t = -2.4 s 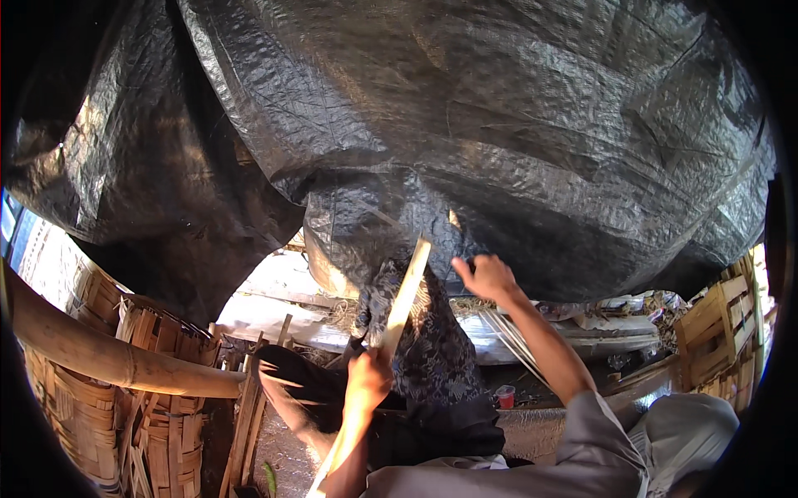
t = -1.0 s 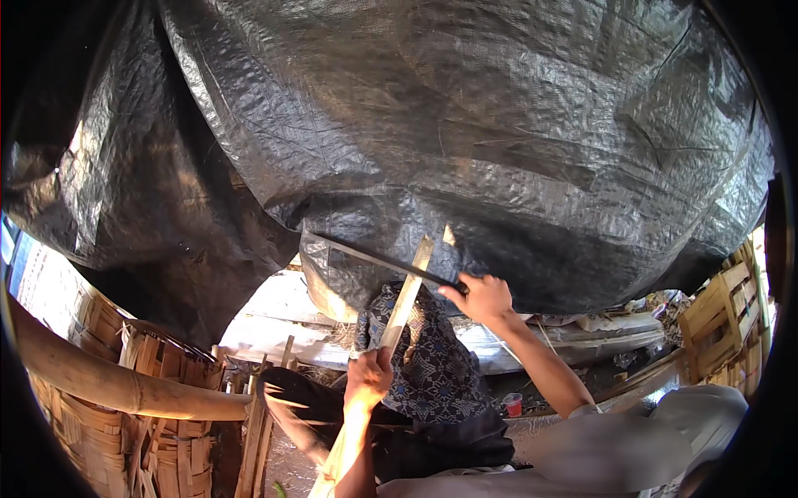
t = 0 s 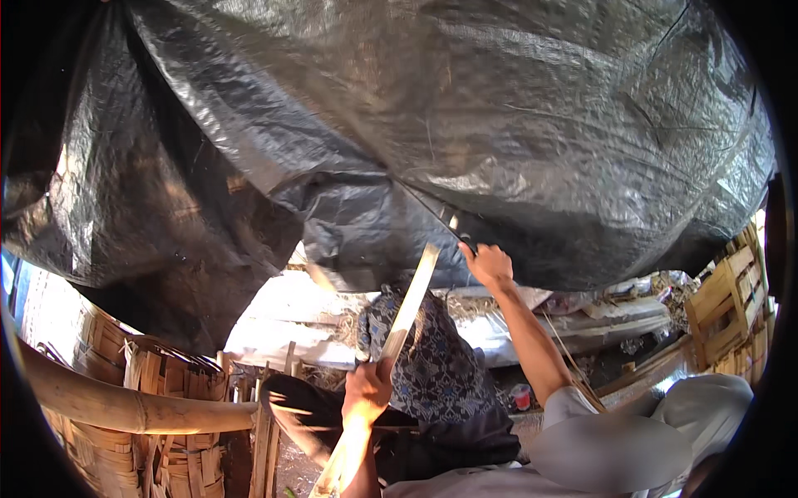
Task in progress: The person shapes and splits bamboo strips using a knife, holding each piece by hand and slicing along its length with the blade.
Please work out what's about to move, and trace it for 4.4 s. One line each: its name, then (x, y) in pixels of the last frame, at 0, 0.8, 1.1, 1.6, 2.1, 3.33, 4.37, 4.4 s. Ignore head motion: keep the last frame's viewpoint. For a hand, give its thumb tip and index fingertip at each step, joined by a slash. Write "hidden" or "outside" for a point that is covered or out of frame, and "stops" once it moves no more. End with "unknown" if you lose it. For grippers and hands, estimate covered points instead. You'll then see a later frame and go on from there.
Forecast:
large dark-bladed knife: (441, 220) (375, 332) (382, 334) (397, 328) (403, 325) (373, 351) (399, 315) (398, 336)
left hand: (383, 367)/(377, 370) (391, 374)/(383, 386) (385, 368)/(388, 391) (393, 394)/(371, 387) (386, 402)/(374, 405) (370, 429)/(367, 425) (402, 403)/(395, 407) (402, 403)/(395, 407)
right hand: (457, 254)/(476, 262) (427, 356)/(447, 334) (431, 364)/(454, 342) (453, 376)/(466, 354) (453, 383)/(476, 376) (437, 389)/(461, 375) (461, 347)/(481, 343) (460, 359)/(480, 351)

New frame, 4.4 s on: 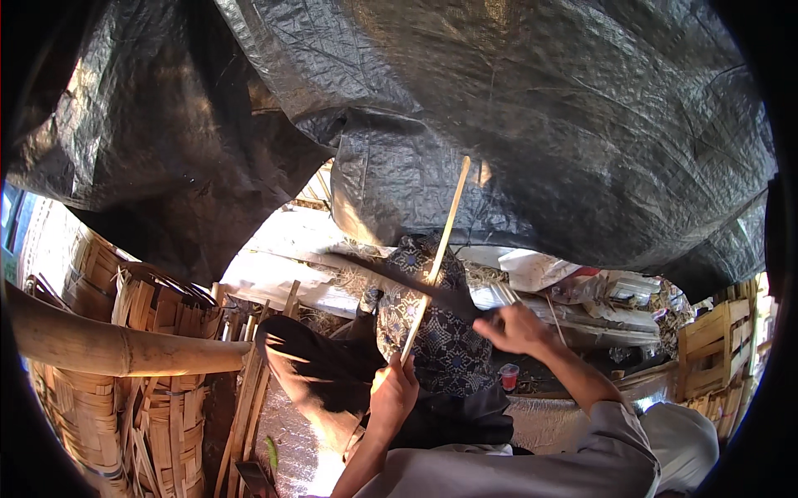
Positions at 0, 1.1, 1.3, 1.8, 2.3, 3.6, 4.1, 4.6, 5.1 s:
long flat bamboo strip: (423, 306) (432, 299) (428, 301) (432, 300) (434, 293) (418, 305) (414, 305) (417, 306) (422, 301)
large dark-bladed knife: (418, 286) (410, 342) (410, 341) (414, 264) (421, 285) (418, 298) (416, 252) (423, 239) (425, 265)
left hand: (412, 359)/(403, 362) (416, 359)/(417, 357) (418, 356)/(420, 346) (416, 332)/(424, 350) (415, 316)/(424, 337) (401, 322)/(409, 346) (396, 320)/(404, 344) (402, 333)/(410, 357) (403, 342)/(412, 362)
right hand: (479, 322)/(497, 317) (444, 354)/(449, 326) (443, 349)/(449, 326) (449, 316)/(456, 314) (438, 304)/(469, 288) (435, 319)/(461, 309) (432, 279)/(463, 286) (442, 272)/(472, 275) (440, 288)/(472, 284)

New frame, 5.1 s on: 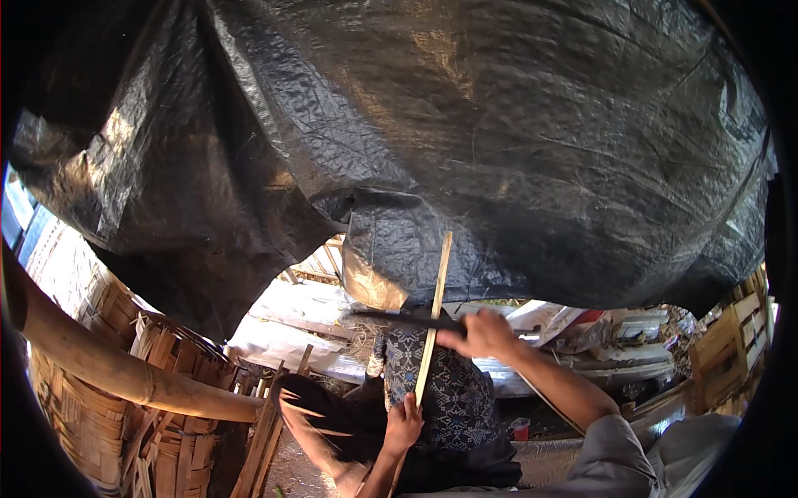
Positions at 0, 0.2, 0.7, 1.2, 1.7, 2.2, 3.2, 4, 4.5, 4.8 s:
long flat bamboo strip: (426, 356) (424, 353) (433, 348) (439, 336) (428, 360) (436, 363) (429, 356) (439, 344) (436, 353) (440, 344)
large dark-bladed knife: (426, 322) (421, 294) (427, 289) (426, 344) (453, 246) (519, 310) (414, 372) (424, 359) (431, 336) (427, 357)
left hand: (411, 393)/(419, 411) (399, 392)/(413, 406) (414, 394)/(422, 415) (418, 392)/(426, 415) (407, 407)/(419, 429) (428, 419)/(425, 423) (423, 383)/(427, 399) (433, 382)/(430, 400) stops
right hand: (440, 340)/(470, 337) (437, 313)/(470, 324) (446, 311)/(473, 314) (444, 359)/(471, 336) (474, 271)/(490, 299) (530, 324)/(519, 357) (434, 390)/(460, 368) (446, 370)/(470, 352) (448, 352)/(480, 336) (450, 364)/(478, 346)

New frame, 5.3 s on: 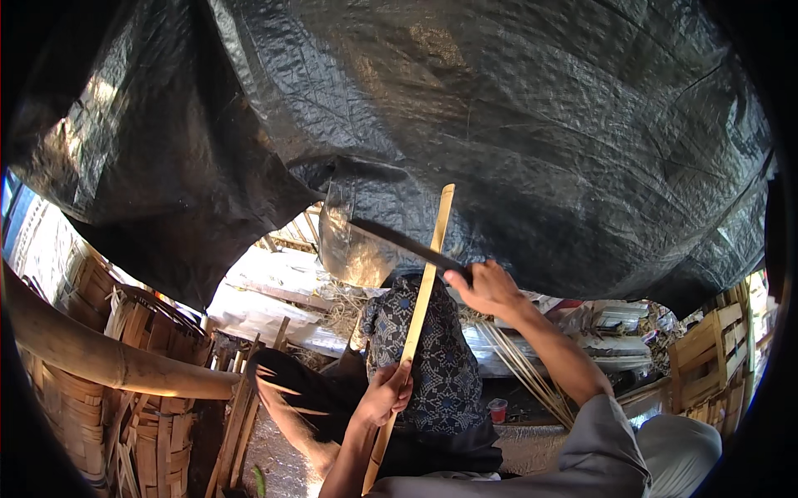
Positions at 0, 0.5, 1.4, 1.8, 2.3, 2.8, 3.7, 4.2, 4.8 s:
long flat bamboo strip: (415, 326) (412, 322) (406, 316) (409, 320) (404, 329) (411, 323) (434, 311) (431, 299) (439, 307)
large dark-bladed knife: (421, 250) (405, 305) (415, 249) (401, 305) (433, 196) (424, 228) (479, 198) (435, 259) (474, 271)
left hand: (406, 362)/(406, 384) (401, 364)/(402, 385) (400, 362)/(399, 384) (402, 362)/(402, 383) (403, 355)/(400, 375) (410, 363)/(406, 385) (421, 364)/(418, 387) (414, 360)/(413, 383) (419, 374)/(419, 385)
right hand: (438, 291)/(470, 299) (430, 310)/(462, 307) (443, 261)/(473, 269) (428, 316)/(460, 301) (451, 228)/(480, 255) (452, 254)/(482, 268) (495, 230)/(496, 268) (463, 267)/(477, 259) (488, 284)/(488, 316)

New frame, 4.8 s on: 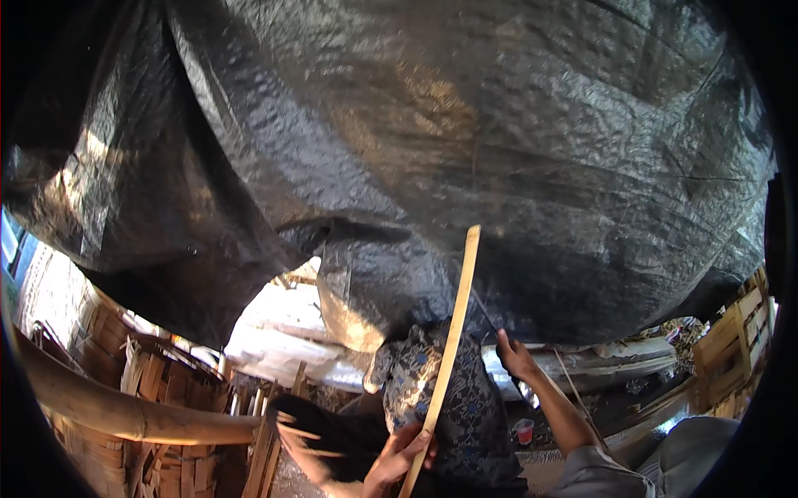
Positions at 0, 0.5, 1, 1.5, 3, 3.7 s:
long flat bamboo strip: (448, 361) (457, 384) (461, 353) (461, 367) (400, 367) (458, 403)
large dark-bladed knife: (486, 314) (532, 358) (518, 358) (499, 361) (430, 410) (417, 410)
left hand: (427, 431)/(428, 440) outside/(413, 497) (435, 422)/(428, 422) (424, 472)/(424, 469) (397, 449)/(401, 461) (365, 412)/(381, 415)
right hand: (500, 329)/(502, 359) (543, 376)/(531, 406) (531, 383)/(523, 409) (515, 384)/(517, 408) (456, 427)/(467, 430) (442, 431)/(461, 418)

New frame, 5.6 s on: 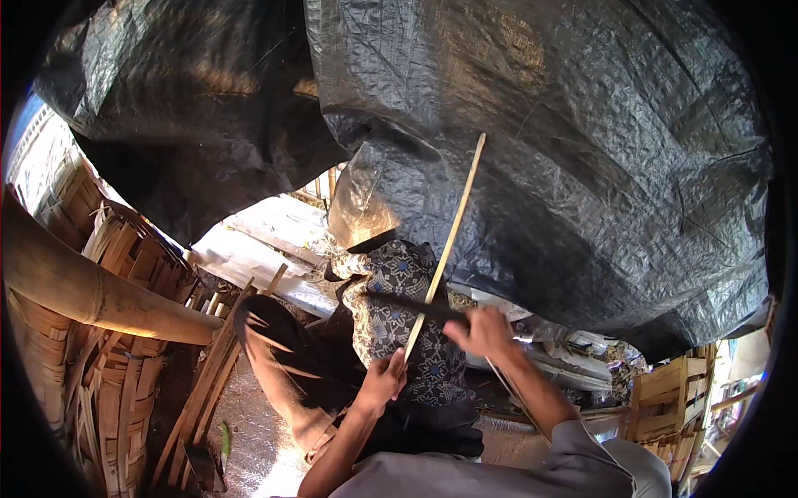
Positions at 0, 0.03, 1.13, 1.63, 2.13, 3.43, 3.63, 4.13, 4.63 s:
long flat bamboo strip: (430, 296) (430, 297) (407, 294) (403, 293) (404, 293) (400, 304) (395, 307) (392, 302) (400, 304)
large dark-bladed knife: (430, 310) (435, 285) (389, 342) (386, 349) (382, 351) (386, 356) (410, 294) (389, 333) (391, 336)
left hand: (402, 349)/(405, 373) (401, 349)/(404, 372) (371, 361)/(379, 386) (368, 364)/(374, 391) (366, 359)/(376, 382) (380, 367)/(374, 379) (377, 364)/(371, 381) (375, 364)/(367, 378) (380, 374)/(369, 382)
right hand: (440, 335)/(467, 328) (442, 328)/(468, 324) (411, 354)/(443, 339) (409, 357)/(445, 345) (405, 362)/(442, 351) (405, 367)/(442, 356) (423, 320)/(454, 326) (413, 342)/(447, 333) (415, 348)/(452, 341)

